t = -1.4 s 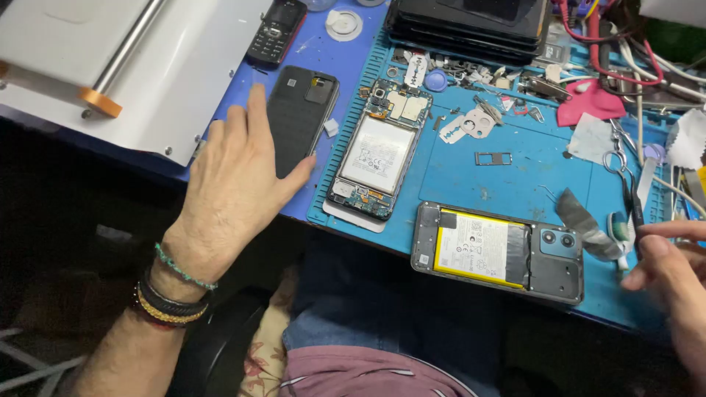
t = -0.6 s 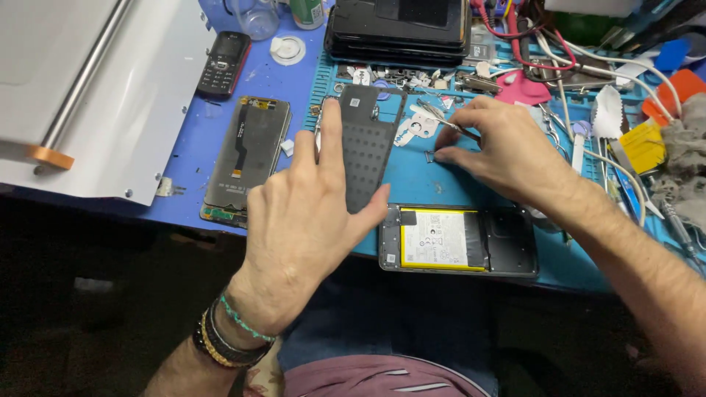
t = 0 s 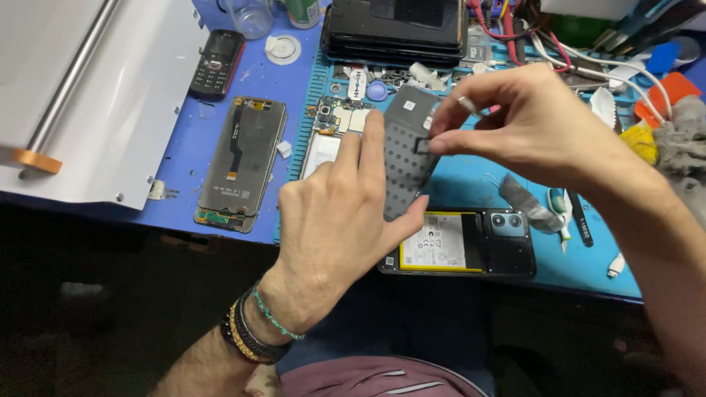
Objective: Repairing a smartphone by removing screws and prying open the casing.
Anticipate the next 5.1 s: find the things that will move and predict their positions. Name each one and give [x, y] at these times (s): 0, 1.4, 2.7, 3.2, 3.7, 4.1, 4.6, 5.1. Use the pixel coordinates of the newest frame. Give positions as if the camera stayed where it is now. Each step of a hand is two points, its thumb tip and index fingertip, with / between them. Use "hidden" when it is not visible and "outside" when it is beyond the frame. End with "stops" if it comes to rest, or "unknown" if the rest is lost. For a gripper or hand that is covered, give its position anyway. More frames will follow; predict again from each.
black phone back cover: [408, 152] [467, 134] stops
SIM card tray: [425, 146] [487, 144] stops
opened smartphone with yellow-edged battery: [457, 243] [457, 243] [500, 263] [469, 238] [469, 232] [464, 241] stops
flat metal pry tool: [471, 108] [682, 212] hidden [653, 195] [668, 190] [666, 189] [666, 189] hidden
left hand: [419, 196]/[361, 107] [423, 161]/[462, 50] [580, 291]/[594, 290] [558, 279]/[570, 218] [523, 281]/[509, 202] [526, 279]/[489, 216] [520, 277]/[488, 220] [525, 272]/[487, 215]
right hand: [437, 151]/[438, 136] [668, 227]/[654, 203] [553, 180]/[555, 169] [678, 246]/[669, 199] [695, 221]/[696, 204] [678, 256]/[697, 235] outside outside/[677, 221]

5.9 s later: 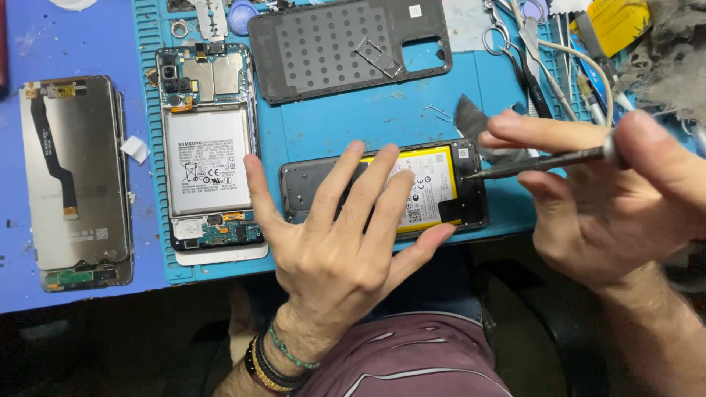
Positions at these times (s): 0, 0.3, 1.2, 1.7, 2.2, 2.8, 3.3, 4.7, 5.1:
dark precision screwdriver with silver cap: [546, 162] [527, 158] [526, 162] [515, 156] [497, 169] [516, 151] [507, 165] [580, 130] [577, 140]
left hand: [448, 216]/[405, 170] [440, 219]/[423, 200] [495, 191]/[524, 157] [489, 190]/[511, 157] [509, 193]/[486, 175] [458, 185]/[470, 148] [448, 176]/[453, 162] [451, 175]/[447, 166] [379, 114]/[380, 92]
right hand: [530, 157]/[538, 127] [497, 167]/[603, 116] [507, 148]/[564, 132] [505, 145]/[571, 129] [514, 149]/[559, 133] [501, 148]/[538, 110] [512, 159]/[534, 121] [597, 117]/outside [594, 121]/[693, 75]

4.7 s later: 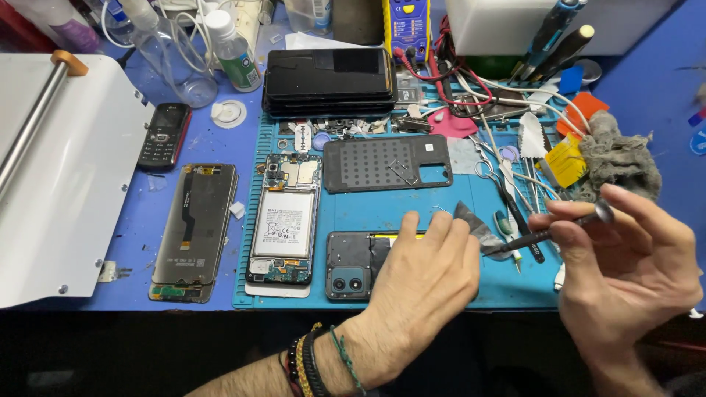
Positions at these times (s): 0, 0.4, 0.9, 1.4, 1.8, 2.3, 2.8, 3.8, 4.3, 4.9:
dark precision screwdriver with silver cap: [548, 233] [552, 242] [569, 255] [538, 259] [535, 265] [493, 275] [493, 268] [497, 273] [502, 267] [564, 265]
left hand: [460, 257]/[457, 251] [410, 210]/[411, 196] [351, 159]/[356, 139] [450, 303]/[436, 245] [451, 305]/[438, 249] [487, 286]/[477, 269] [493, 286]/[491, 259] [493, 301]/[477, 250] [452, 278]/[457, 270] [448, 247]/[451, 239]
right hand: [559, 225]/[619, 195] [564, 230]/[617, 205] [590, 245]/[632, 219] [556, 254]/[596, 229] [552, 270]/[588, 240] [507, 259]/[520, 256] [526, 255]/[521, 237] [489, 267]/[534, 247] [519, 266]/[524, 240] [612, 255]/[593, 229]

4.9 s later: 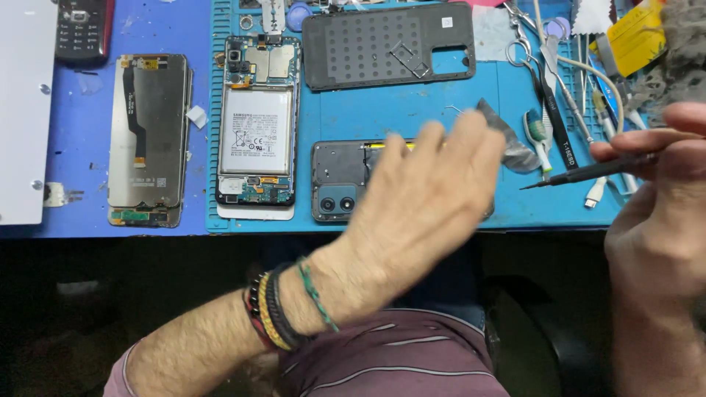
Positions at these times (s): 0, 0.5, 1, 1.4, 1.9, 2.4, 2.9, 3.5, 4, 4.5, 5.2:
dark precision screwdriver with silver cap: [612, 168] [623, 173] [591, 174] [571, 184] [537, 208] [532, 192] [531, 195] [538, 199] [586, 188] [610, 186] [584, 172]
left hand: [466, 146]/[472, 134] [351, 27]/outside [470, 219]/[470, 149] [470, 218]/[469, 157] [508, 224]/[523, 198] [499, 218]/[520, 186] [466, 206]/[473, 197] [476, 204]/[477, 195] [480, 199]/[478, 198] unknown
right hand: [690, 153]/[668, 118] [669, 158]/outside [617, 167]/[684, 123] [594, 172]/[662, 138] [545, 217]/[601, 208] [561, 180]/[561, 160] [547, 209]/[606, 171] [575, 194]/[608, 166] [608, 180]/[648, 148] [648, 166]/[638, 149] [612, 161]/[679, 127]

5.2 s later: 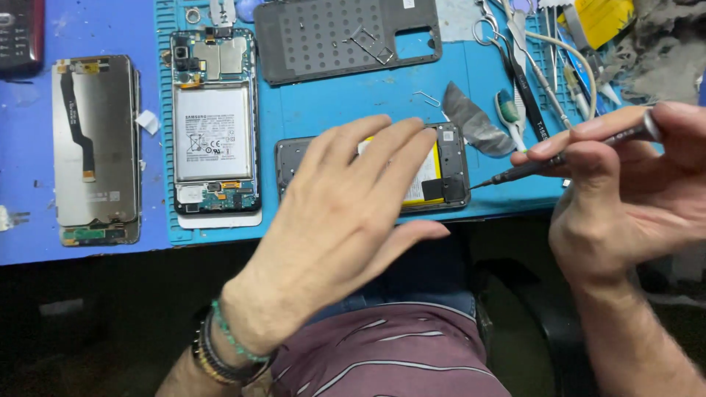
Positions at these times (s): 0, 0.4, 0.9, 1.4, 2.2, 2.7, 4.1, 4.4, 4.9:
dark precision screwdriver with silver cap: [565, 158] [569, 171] [524, 201] [536, 203] [516, 204] [526, 204] [589, 177] [601, 164] [566, 148]
left hand: [435, 222]/[425, 130] [442, 212]/[439, 144] [492, 235]/[508, 169] [512, 239]/[523, 174] [504, 240]/[499, 171] [457, 200]/[464, 192] outside [396, 99]/[382, 50] [450, 218]/[442, 130]
right hand: [593, 145]/[663, 105] [594, 168]/[667, 129] [534, 224]/[585, 192] [532, 212]/[619, 189] [521, 199]/[575, 185] [549, 193]/[612, 177] [619, 162]/[660, 121] [638, 141]/[643, 124] [591, 133]/[673, 93]

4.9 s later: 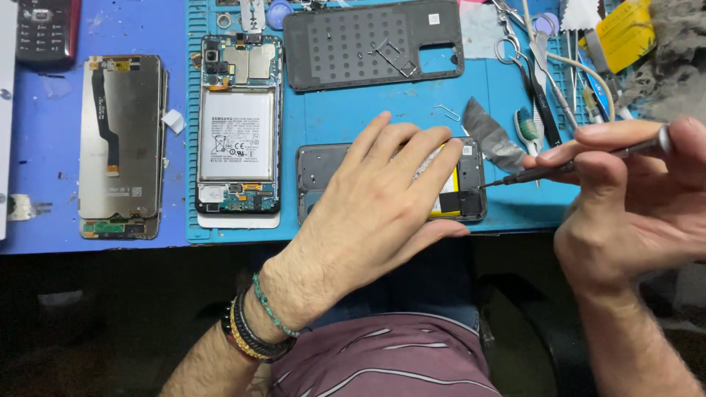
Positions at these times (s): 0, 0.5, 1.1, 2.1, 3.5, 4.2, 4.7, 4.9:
dark precision screwdriver with silver cap: [576, 164] [522, 177] [538, 163] [529, 176] [609, 154] [552, 140] [515, 148] [514, 144]
left hand: [462, 228]/[458, 143] [518, 197]/[518, 165] [539, 208]/[534, 150] [464, 180]/[471, 175] [320, 20]/outside [469, 211]/[467, 138] [516, 171]/[512, 155] [527, 176]/[531, 127]
right hand: [599, 152]/[680, 116] [546, 163]/[598, 145] [568, 149]/[634, 128] [546, 162]/[602, 136] [639, 136]/[654, 115] [570, 127]/[647, 96] [527, 150]/[582, 135] [526, 144]/[583, 124]

